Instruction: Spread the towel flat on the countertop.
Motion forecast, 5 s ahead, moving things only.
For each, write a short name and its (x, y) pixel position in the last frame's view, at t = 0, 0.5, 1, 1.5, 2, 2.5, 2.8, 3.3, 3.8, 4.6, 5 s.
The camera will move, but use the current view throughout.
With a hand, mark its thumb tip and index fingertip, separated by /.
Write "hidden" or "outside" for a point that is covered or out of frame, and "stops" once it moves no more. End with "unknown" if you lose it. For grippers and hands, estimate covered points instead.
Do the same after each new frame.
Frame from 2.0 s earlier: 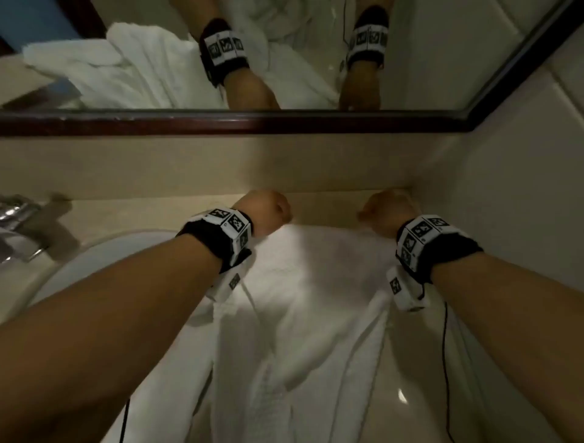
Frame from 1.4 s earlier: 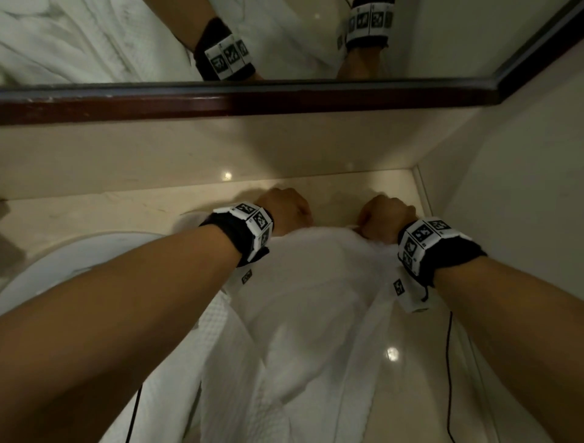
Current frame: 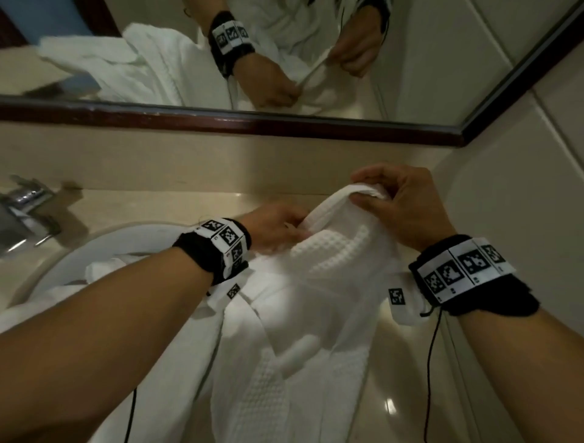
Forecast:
white textured towel with flower emblem: (301, 333) (307, 380) hidden hidden hidden hidden hidden hidden hidden (325, 389) (305, 315)
left hand: (311, 235)/(313, 236) (262, 179)/(244, 199) unknown
right hand: (351, 194)/(353, 176) (379, 163)/(391, 142) unknown

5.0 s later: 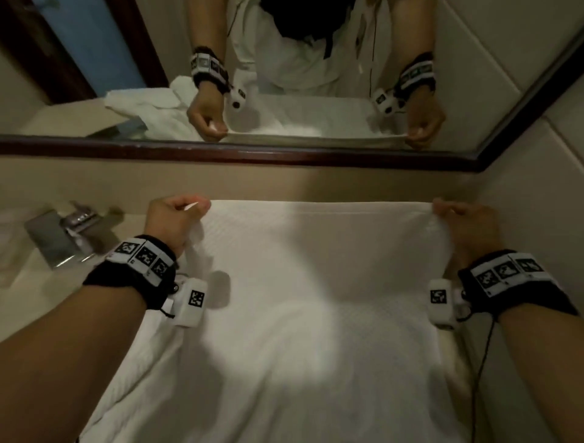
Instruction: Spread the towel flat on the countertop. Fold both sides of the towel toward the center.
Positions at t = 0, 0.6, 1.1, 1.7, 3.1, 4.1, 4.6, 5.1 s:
white textured towel with flower emblem: (318, 338) (315, 324) (315, 324) (316, 360) (321, 385) (306, 377) (303, 359) (301, 360)
left hand: (209, 204)/(207, 203) (233, 209)/(227, 210) (229, 209)/(214, 214) (222, 253)/(206, 255) (193, 369)/(186, 366) (191, 325)/(190, 329) (221, 249)/(218, 252) (279, 244)/(276, 230)
right hand: (434, 200)/(428, 207) (392, 215)/(392, 216) (394, 218)/(400, 218) (404, 262)/(415, 256) (466, 408)/(467, 414) (352, 294)/(350, 301) (266, 227)/(268, 233) (272, 230)/(268, 237)

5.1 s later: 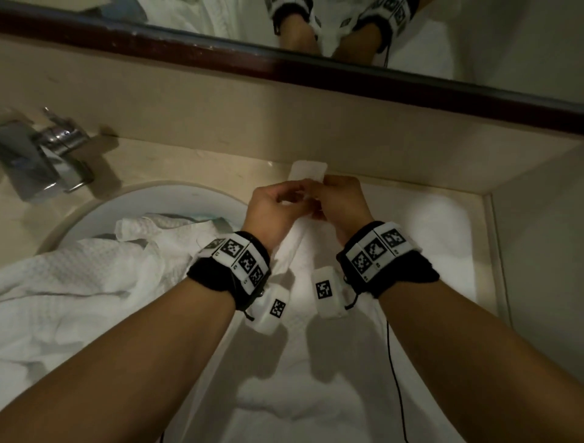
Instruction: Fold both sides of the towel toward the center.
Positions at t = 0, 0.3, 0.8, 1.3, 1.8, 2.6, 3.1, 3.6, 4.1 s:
white textured towel with flower emblem: (328, 343) (361, 357) (411, 352) (420, 343) (427, 331) (418, 344) (408, 375) (411, 399) (418, 414)
left hand: (314, 202)/(312, 184) (358, 245)/(348, 243) (464, 271)/(449, 275) (468, 272)/(470, 276) (463, 266)/(472, 265) (448, 244)/(460, 276) (407, 355)/(402, 344) outside outside
right hand: (306, 183)/(301, 191) (374, 189)/(360, 197) (483, 193)/(462, 206) (479, 203)/(478, 213) (494, 176)/(493, 191) (467, 244)/(490, 203) (428, 322)/(450, 281) (378, 405)/(403, 428) (455, 431)/outside

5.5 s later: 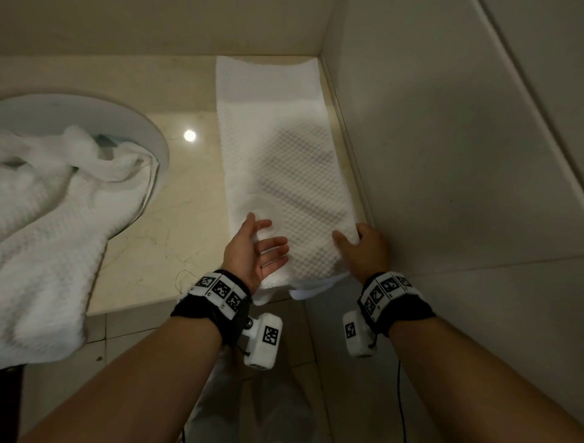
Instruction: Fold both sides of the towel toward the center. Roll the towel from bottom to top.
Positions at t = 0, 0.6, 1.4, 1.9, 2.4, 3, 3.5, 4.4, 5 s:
white textured towel with flower emblem: (285, 183) (281, 192) (284, 214) (281, 244) (280, 248) (287, 271) (283, 280) (283, 323) (285, 320)
left hand: (254, 212)/(274, 224) (247, 217)/(259, 229) (249, 231)/(256, 237) (217, 298)/(225, 300) (253, 312)/(238, 292) (260, 321)/(253, 308) (256, 347)/(256, 336) (224, 382)/(232, 374) (230, 353)/(233, 360)
right hand: (337, 230)/(341, 239) (335, 244)/(341, 263) (345, 273)/(341, 286) (342, 279)/(335, 290) (307, 309)/(315, 298) (322, 323)/(328, 317) (320, 348)/(317, 341) (347, 378)/(335, 370) (337, 357)/(335, 355)

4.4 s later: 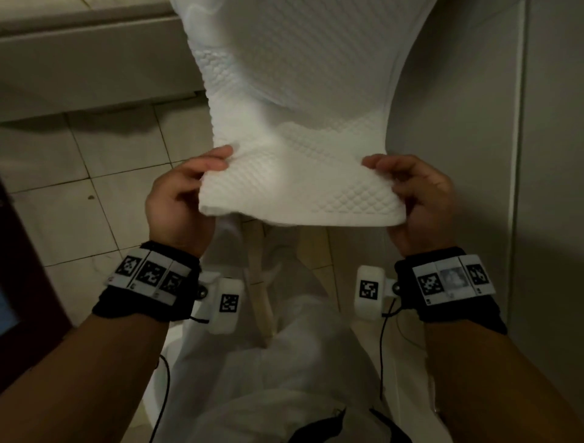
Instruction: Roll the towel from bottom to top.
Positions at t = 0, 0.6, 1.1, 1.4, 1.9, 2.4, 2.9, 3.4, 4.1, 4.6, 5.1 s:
white textured towel with flower emblem: (301, 96) (305, 91) (305, 98) (301, 88) (307, 87) (320, 69) (318, 34) (317, 1) outside outside outside
left hand: (211, 186)/(220, 173) (214, 146)/(222, 159) (209, 158)/(200, 143) (240, 169)/(223, 129) (240, 140)/(203, 75) (230, 130)/(220, 105) (226, 73)/(213, 56) (206, 67)/(197, 19) outside outside outside
right hand: (392, 189)/(381, 173) (384, 158)/(384, 151) (396, 160)/(410, 128) (382, 173)/(390, 132) (407, 145)/(416, 140) (439, 105)/(442, 103) (393, 154)/(420, 99) (484, 4)/(478, 10) (397, 15)/outside outside outside

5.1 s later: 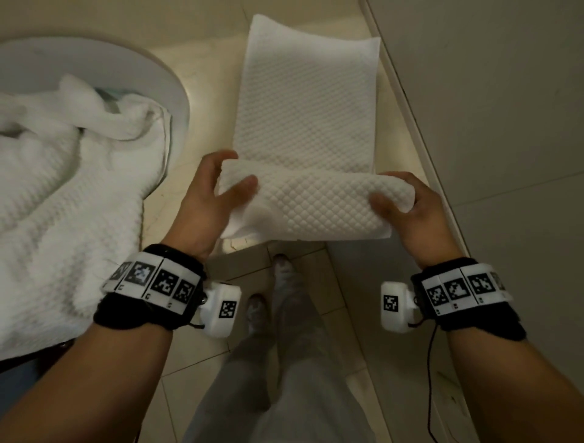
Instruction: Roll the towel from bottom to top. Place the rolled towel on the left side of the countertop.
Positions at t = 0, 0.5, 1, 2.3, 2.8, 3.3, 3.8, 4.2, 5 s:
white textured towel with flower emblem: (308, 164) (316, 143) (322, 130) (333, 103) (324, 100) (293, 107) (238, 78) (108, 76) outside
left hand: (257, 179)/(244, 159) (259, 139)/(259, 142) (275, 139)/(254, 106) (280, 86)/(272, 74) (272, 66)/(251, 70) (277, 79)/(271, 108) (227, 79)/(201, 64) (90, 69)/(46, 27) unknown
right hand: (372, 195)/(377, 178) (371, 192)/(380, 144) (379, 137)/(381, 131) (388, 115)/(392, 87) (371, 116)/(368, 110) (320, 151)/(317, 164) (277, 94)/(272, 135) outside/(101, 32) outside

